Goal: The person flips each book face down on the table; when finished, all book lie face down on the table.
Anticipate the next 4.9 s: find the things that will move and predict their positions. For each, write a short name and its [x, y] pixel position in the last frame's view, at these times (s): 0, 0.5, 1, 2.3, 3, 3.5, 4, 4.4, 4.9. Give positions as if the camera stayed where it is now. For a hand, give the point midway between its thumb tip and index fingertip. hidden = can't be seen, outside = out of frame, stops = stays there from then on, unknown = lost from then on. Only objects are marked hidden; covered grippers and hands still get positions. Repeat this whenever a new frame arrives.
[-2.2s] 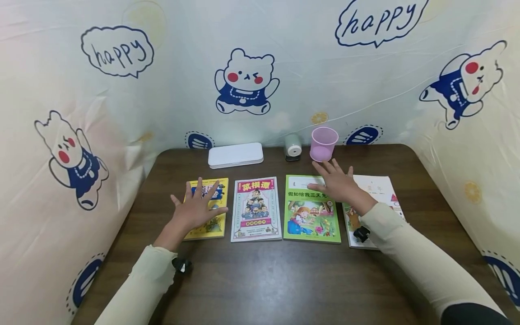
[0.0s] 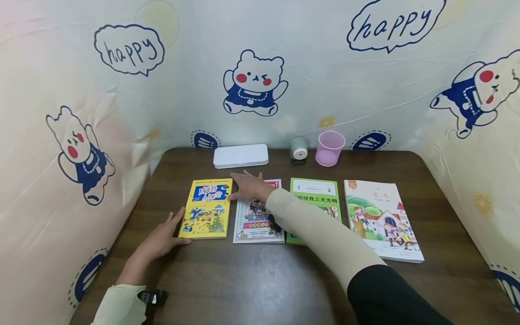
yellow book: [207, 209] [207, 208] [206, 206] [206, 200] [210, 199] [209, 198] [196, 198] [204, 202] [205, 208]
left hand: [180, 224] [180, 224] [179, 218] [179, 207] [187, 204] [192, 205] [191, 213] [205, 222] [216, 228]
right hand: [221, 185] [220, 189] [220, 188] [217, 184] [203, 168] [202, 159] [201, 167] [209, 176] [219, 183]

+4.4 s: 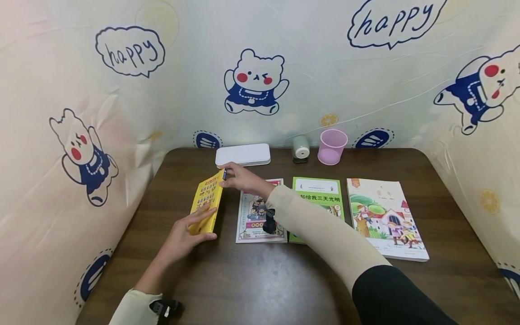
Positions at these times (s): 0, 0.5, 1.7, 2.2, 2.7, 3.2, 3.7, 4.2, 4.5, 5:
left hand: [207, 222] [218, 228] [218, 227] [219, 227] [218, 227] [219, 227] [222, 228] [238, 229] stops
right hand: [211, 176] [221, 182] [228, 185] [240, 184] [254, 184] [265, 184] stops

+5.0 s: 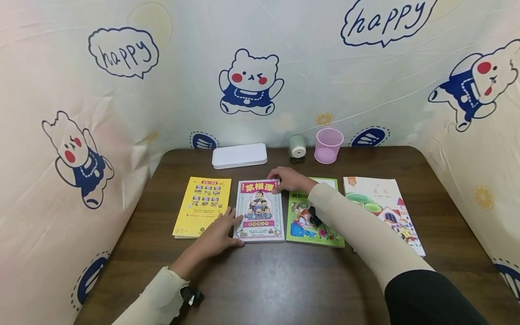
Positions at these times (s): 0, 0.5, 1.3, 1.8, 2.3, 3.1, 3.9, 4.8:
pale blue book with pink title: [259, 209] [259, 210] [258, 207] [256, 204] [257, 202] [250, 199] [246, 197] [253, 207]
left hand: [237, 230] [236, 227] [236, 222] [235, 218] [237, 216] [239, 210] [252, 216] [268, 227]
right hand: [263, 186] [263, 186] [263, 186] [257, 182] [244, 169] [235, 158] [250, 165] [265, 182]

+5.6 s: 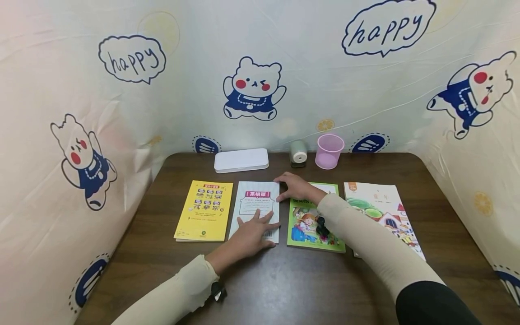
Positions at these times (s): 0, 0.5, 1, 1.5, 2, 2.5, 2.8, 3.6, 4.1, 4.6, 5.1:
right hand: [267, 190] [268, 190] [279, 187] [295, 188] [311, 189] [321, 190] [323, 191] [323, 190] [323, 190] [322, 189] [318, 189]

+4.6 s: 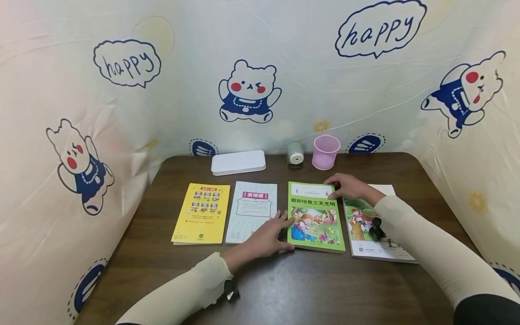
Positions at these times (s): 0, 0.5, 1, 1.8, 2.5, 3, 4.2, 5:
green book: [314, 215] [310, 211] [309, 209] [301, 203] [302, 200] [308, 203] [315, 214] [316, 216]
left hand: [288, 232] [288, 222] [289, 217] [295, 214] [303, 214] [316, 216] [302, 241] [306, 242]
right hand: [319, 190] [314, 189] [306, 186] [293, 162] [297, 164] [308, 168] [321, 184] [325, 189]

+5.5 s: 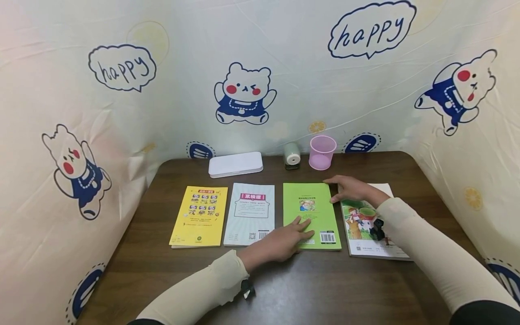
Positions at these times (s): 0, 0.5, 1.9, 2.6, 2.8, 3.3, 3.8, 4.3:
left hand: [301, 241] [300, 241] [306, 243] [351, 242] [353, 243] [353, 242] [358, 237] [363, 232]
right hand: [320, 191] [319, 192] [359, 189] [367, 188] stops

